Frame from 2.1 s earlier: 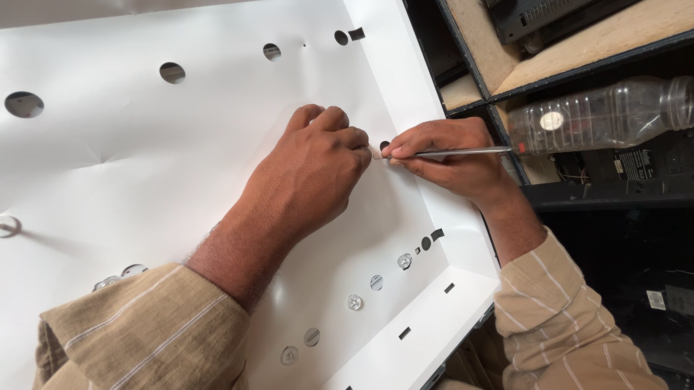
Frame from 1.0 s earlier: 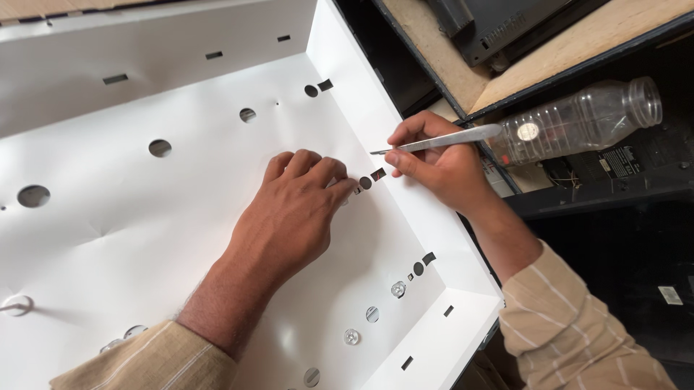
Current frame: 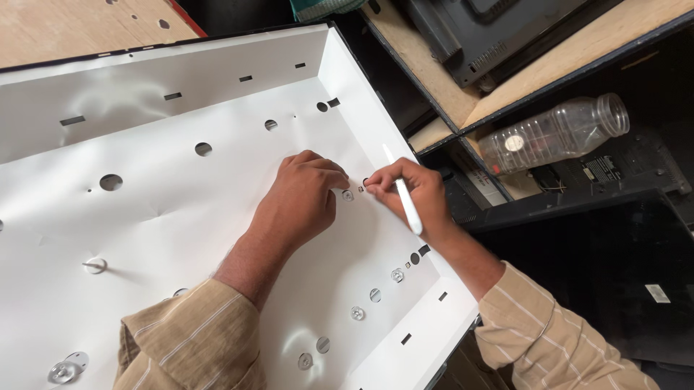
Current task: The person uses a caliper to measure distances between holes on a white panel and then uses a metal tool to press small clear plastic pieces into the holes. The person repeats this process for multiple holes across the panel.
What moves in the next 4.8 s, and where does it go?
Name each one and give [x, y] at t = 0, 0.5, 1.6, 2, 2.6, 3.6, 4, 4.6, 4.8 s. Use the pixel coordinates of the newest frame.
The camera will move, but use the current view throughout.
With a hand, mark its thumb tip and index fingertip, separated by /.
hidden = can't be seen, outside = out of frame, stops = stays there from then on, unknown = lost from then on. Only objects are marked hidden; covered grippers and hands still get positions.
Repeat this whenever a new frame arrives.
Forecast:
metal scalpel: [403, 194] [558, 281] [537, 309] [388, 360] [272, 295] [272, 274] stops
left hand: [323, 188]/[346, 191] [332, 184]/[355, 181] outside outside outside outside outside outside outside
right hand: [369, 188]/[380, 186] [532, 272]/[539, 272] [533, 327]/[525, 311] outside outside/[268, 374] outside outside outside outside

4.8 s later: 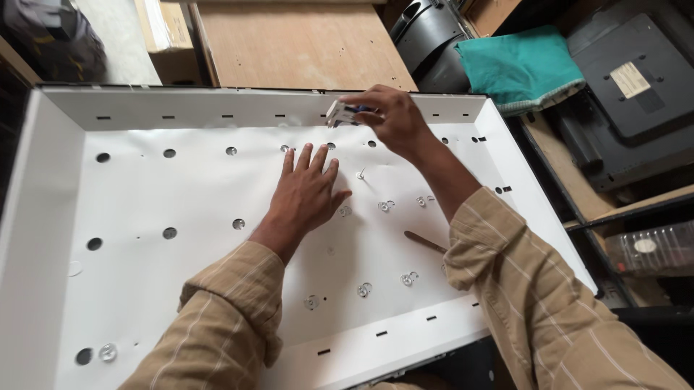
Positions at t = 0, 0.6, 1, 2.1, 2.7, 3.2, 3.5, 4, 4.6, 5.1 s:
blue and white caliper-like circle cutter: [349, 113] [333, 128] [326, 119] [310, 121] [317, 121] [320, 125] [333, 130] [315, 118] [529, 176] [631, 285]
left hand: [347, 192]/[332, 159] [336, 193]/[323, 163] [334, 195]/[320, 165] [332, 195]/[318, 166] [329, 193]/[316, 168] [329, 193]/[317, 168] [329, 191]/[317, 167] [330, 193]/[320, 165] [326, 138]/[328, 138] [299, 110]/[291, 118]
right hand: [355, 118]/[342, 97] [335, 130]/[319, 115] [322, 124]/[312, 126] [319, 124]/[317, 115] [306, 125]/[312, 110] [310, 119]/[329, 104] [311, 121]/[338, 107] [313, 110]/[351, 120] [560, 150]/[567, 189] [686, 277]/[663, 290]

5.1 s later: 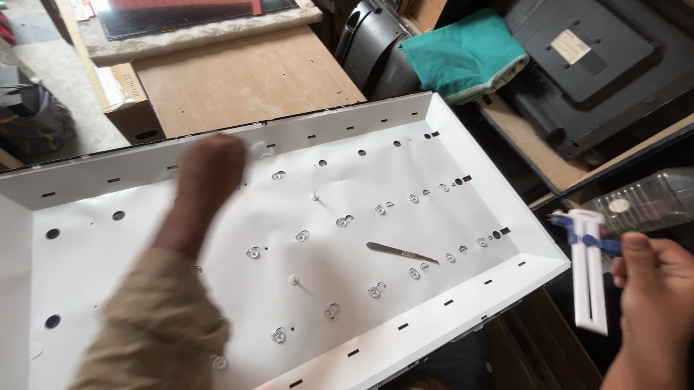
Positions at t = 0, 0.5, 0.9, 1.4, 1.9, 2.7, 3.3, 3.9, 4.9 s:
blue and white caliper-like circle cutter: [588, 260] [515, 224] [263, 163] [225, 175] [224, 174] [219, 176] [196, 170] [196, 170] [222, 157]
left hand: [235, 153]/[229, 161] [58, 200]/[34, 181] [245, 226]/[221, 191] [245, 229]/[220, 198] unknown
right hand: [634, 243]/[619, 259] [550, 201]/[534, 194] [270, 160]/[261, 152] [236, 172]/[215, 168] [236, 171]/[217, 167] [228, 169]/[211, 173] [212, 165]/[202, 160] [197, 179]/[187, 172] [218, 140]/[213, 132]

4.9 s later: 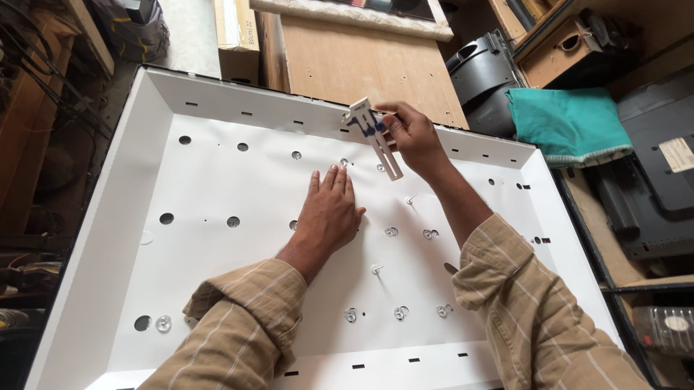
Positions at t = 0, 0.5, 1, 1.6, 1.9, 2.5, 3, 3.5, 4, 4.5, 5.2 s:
blue and white caliper-like circle cutter: [374, 135] [354, 146] [356, 147] [352, 146] [346, 135] [344, 135] [347, 141] [346, 140] [360, 148] [439, 160] [633, 350]
left hand: [363, 208]/[345, 173] [370, 212]/[345, 174] [369, 210]/[345, 174] [368, 211]/[344, 173] [367, 210]/[344, 175] [366, 209]/[345, 179] [366, 208]/[347, 178] [365, 208]/[345, 178] [365, 208]/[345, 177] [335, 164]/[327, 153] [246, 132]/[240, 128]
right hand: [381, 120]/[377, 112] [366, 136]/[358, 134] [366, 137]/[359, 136] [364, 137]/[358, 137] [348, 137]/[343, 133] [341, 138]/[345, 126] [344, 136]/[359, 124] [345, 132]/[350, 124] [348, 136]/[370, 132] [448, 143]/[455, 141] [675, 350]/[660, 354]

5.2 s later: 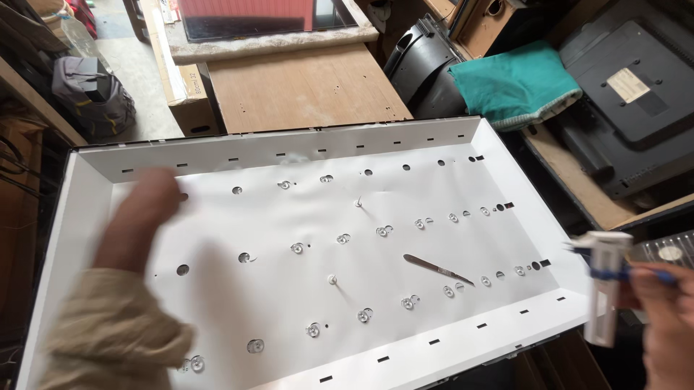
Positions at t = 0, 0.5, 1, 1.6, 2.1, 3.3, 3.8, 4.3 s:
blue and white caliper-like circle cutter: [604, 280] [537, 290] [391, 323] [382, 328] [378, 326] [217, 190] [225, 178] [230, 174]
left hand: [179, 195]/[173, 193] [261, 189]/[265, 180] [257, 193]/[266, 187] [266, 177]/[267, 183] [230, 138]/[230, 136] [233, 198]/[221, 189] [232, 181]/[232, 166] [233, 180]/[232, 169]
right hand: [639, 268]/[630, 275] [562, 280]/[553, 276] [382, 299]/[380, 302] [374, 304]/[376, 308] [374, 303]/[375, 305] [443, 251]/[437, 234] [467, 313]/[464, 301] [464, 314]/[462, 303]

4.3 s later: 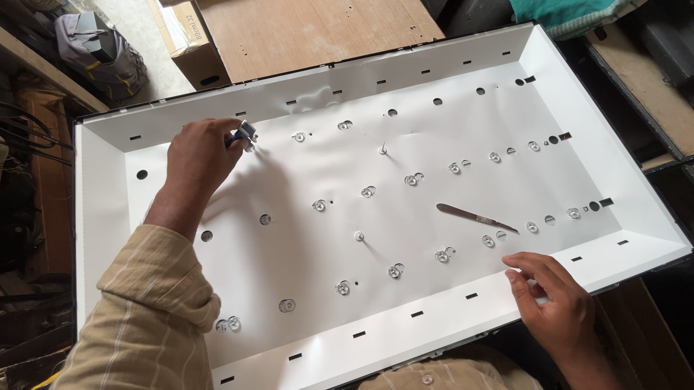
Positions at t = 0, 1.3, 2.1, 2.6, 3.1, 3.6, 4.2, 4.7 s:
blue and white caliper-like circle cutter: [241, 135] [246, 138] [238, 149] [234, 161] [245, 165] [234, 145] [236, 127] [227, 126]
left hand: [244, 142]/[242, 130] [258, 137]/[197, 90] [246, 177]/[232, 157] [205, 187]/[202, 158] [155, 168]/[165, 149] [149, 152]/[149, 132] [153, 141]/[147, 120] [149, 138]/[141, 119]
right hand: [511, 273]/[508, 261] [240, 128]/[237, 123] [221, 135]/[231, 129] [222, 130]/[232, 122] [223, 133]/[232, 128] [235, 126]/[250, 119] [236, 139]/[259, 119] [225, 149]/[249, 127]

